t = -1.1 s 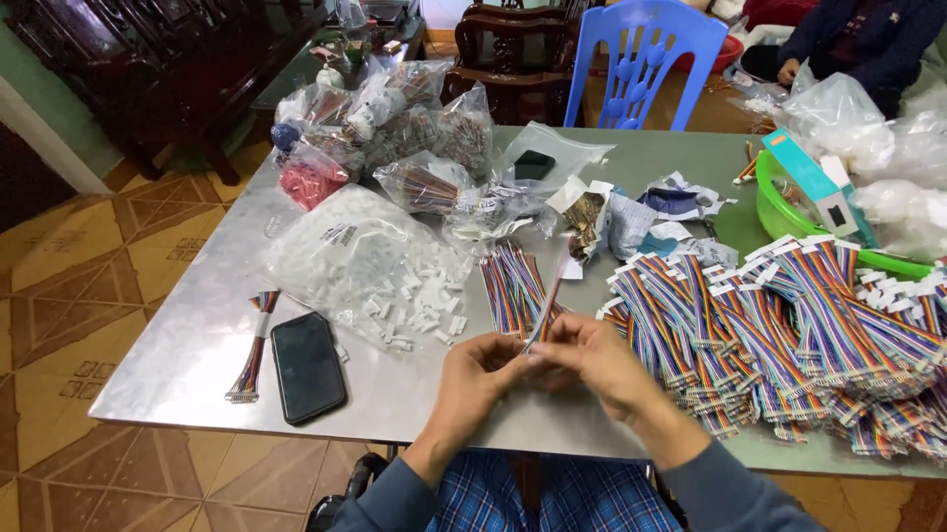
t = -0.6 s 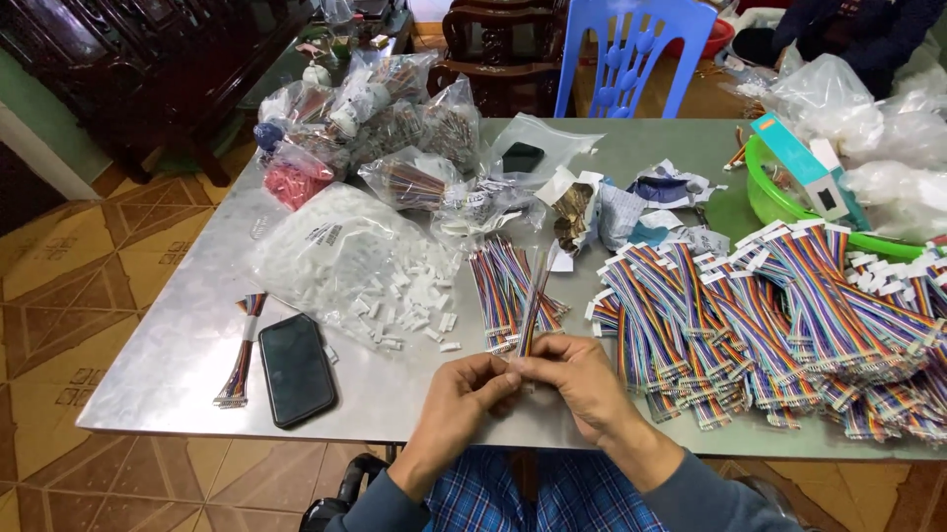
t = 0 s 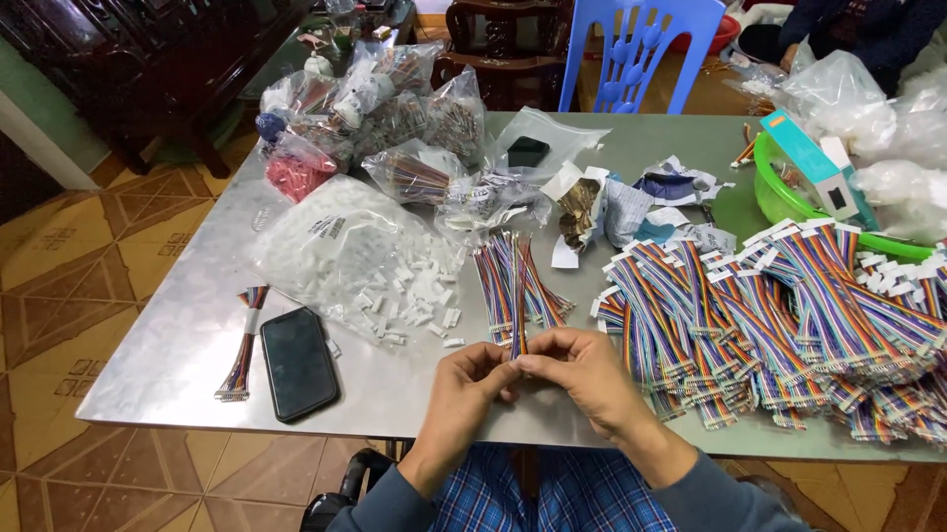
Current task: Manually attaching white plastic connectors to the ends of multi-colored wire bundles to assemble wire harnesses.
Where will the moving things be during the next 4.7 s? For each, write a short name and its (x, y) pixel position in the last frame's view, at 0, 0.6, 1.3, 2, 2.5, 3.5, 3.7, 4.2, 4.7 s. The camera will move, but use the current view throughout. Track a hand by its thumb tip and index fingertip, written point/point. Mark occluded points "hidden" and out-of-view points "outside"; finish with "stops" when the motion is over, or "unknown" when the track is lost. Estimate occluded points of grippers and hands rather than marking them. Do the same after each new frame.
multi-colored wire bundle: (518, 318) (530, 318) (539, 318) (564, 352) (554, 396) (570, 399) (569, 396) (565, 358) (563, 346)
left hand: (522, 361)/(519, 373) (524, 366)/(523, 376) (525, 371)/(521, 375) (549, 398)/(536, 401) (524, 354)/(526, 352) (521, 362)/(509, 370) (521, 358)/(509, 363) (514, 353)/(505, 367) (474, 355)/(472, 327)
right hand: (518, 361)/(523, 363) (517, 360)/(513, 344) (518, 365)/(524, 359) (559, 323)/(561, 317) (527, 356)/(537, 359) (526, 383)/(535, 380) (527, 378)/(538, 376) (530, 361)/(532, 370) (539, 352)/(541, 353)

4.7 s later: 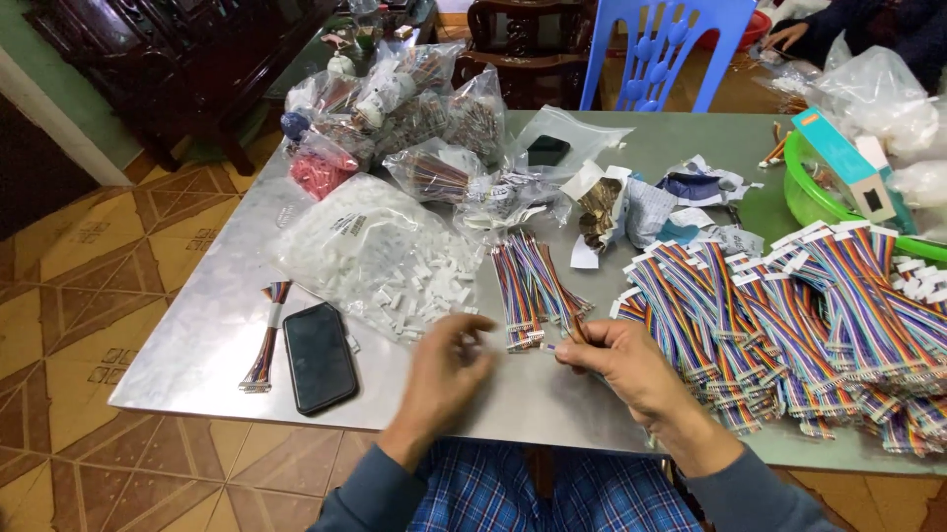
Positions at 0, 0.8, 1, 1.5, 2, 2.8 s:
left hand: (493, 356)/(491, 328) (489, 328)/(501, 314) (519, 335)/(526, 321) (528, 340)/(537, 327) (532, 342)/(542, 328) (535, 351)/(545, 331)
right hand: (558, 355)/(560, 355) (553, 344)/(568, 362) (554, 343)/(554, 353) (548, 350)/(540, 350) (550, 351)/(563, 370) (556, 358)/(566, 372)

